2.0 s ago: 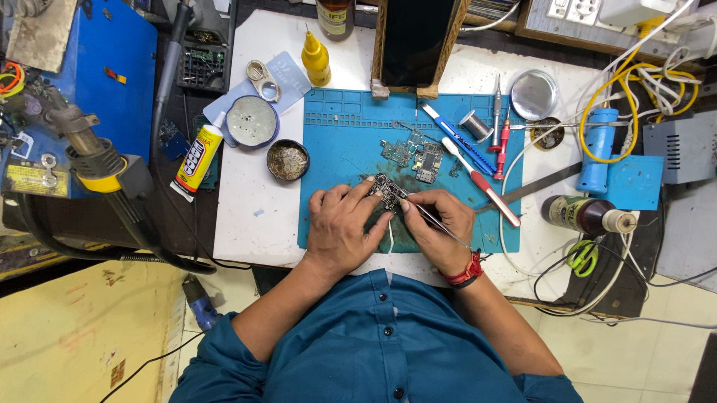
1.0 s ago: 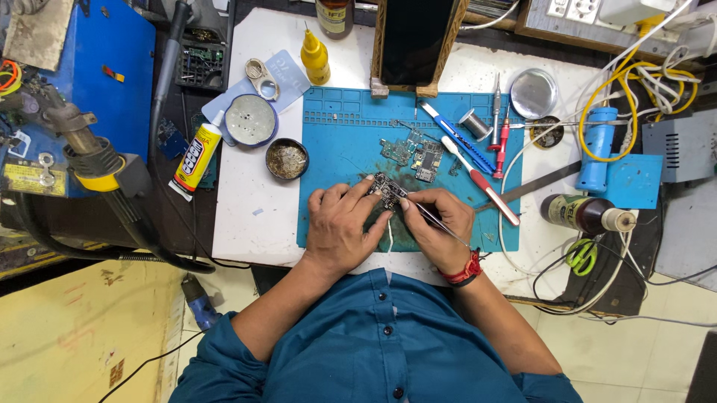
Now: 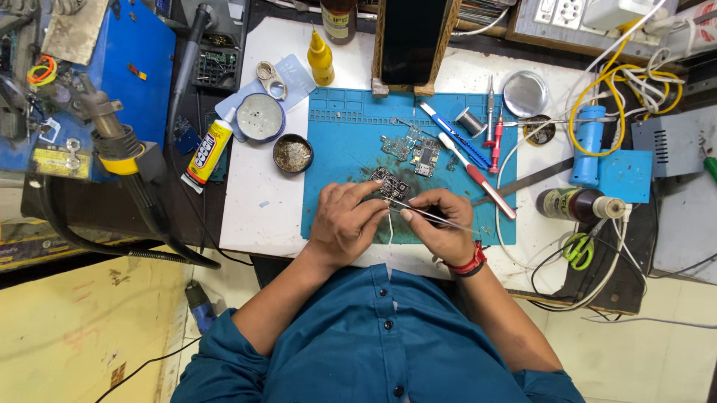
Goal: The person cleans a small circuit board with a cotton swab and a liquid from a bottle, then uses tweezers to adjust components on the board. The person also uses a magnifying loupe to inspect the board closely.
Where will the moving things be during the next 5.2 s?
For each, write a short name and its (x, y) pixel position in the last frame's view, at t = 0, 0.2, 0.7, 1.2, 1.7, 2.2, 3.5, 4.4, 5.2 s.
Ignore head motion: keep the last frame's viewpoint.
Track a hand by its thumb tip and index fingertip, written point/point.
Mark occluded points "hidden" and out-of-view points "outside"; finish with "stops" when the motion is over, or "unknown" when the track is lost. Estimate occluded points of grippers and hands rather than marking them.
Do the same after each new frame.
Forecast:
white magnifying loupe: (271, 79) (271, 79) (271, 79) (305, 152) (340, 226) (333, 227) (386, 198) stops
metal tweezers: (432, 216) (444, 206) (445, 212) (447, 219) (452, 210) (446, 210) (442, 208) stops
left hand: (385, 215)/(383, 203) (384, 214)/(378, 208) (324, 142)/(323, 141) (293, 77)/(272, 70) (349, 237)/(333, 221) (337, 237)/(329, 212) (393, 205)/(386, 185) stops
right hand: (407, 213)/(413, 205) (423, 202)/(428, 198) (420, 205)/(426, 202) (423, 208)/(428, 206) (433, 200)/(432, 190) (426, 200)/(431, 187) (419, 196)/(425, 192) (413, 199)/(421, 194) (415, 200)/(421, 195)

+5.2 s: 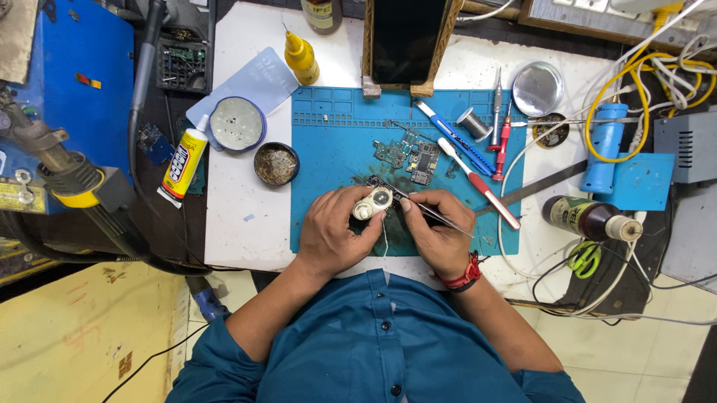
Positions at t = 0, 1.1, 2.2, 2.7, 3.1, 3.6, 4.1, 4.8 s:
white magnifying loupe: (373, 203) (371, 204) (370, 204) (341, 174) (341, 163) stops
left hand: (380, 212)/(371, 192) (380, 214)/(371, 194) (379, 213)/(370, 193) (351, 188)/(338, 165) (369, 210)/(360, 189) (377, 212)/(367, 195) stops

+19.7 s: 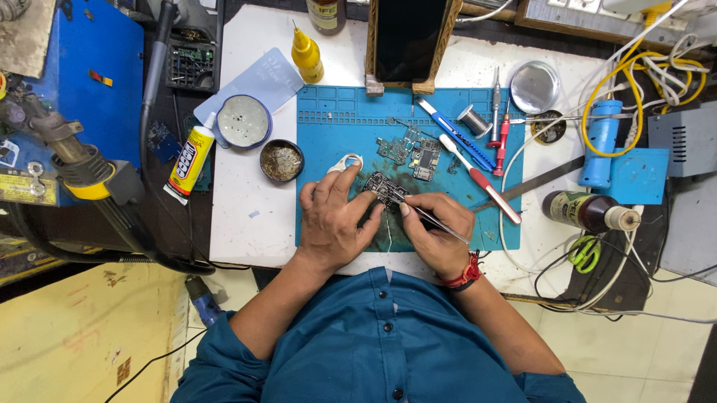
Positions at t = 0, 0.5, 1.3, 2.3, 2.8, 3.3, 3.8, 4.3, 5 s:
left hand: (381, 210)/(371, 195) (383, 211)/(368, 189) (385, 219)/(379, 177) stops

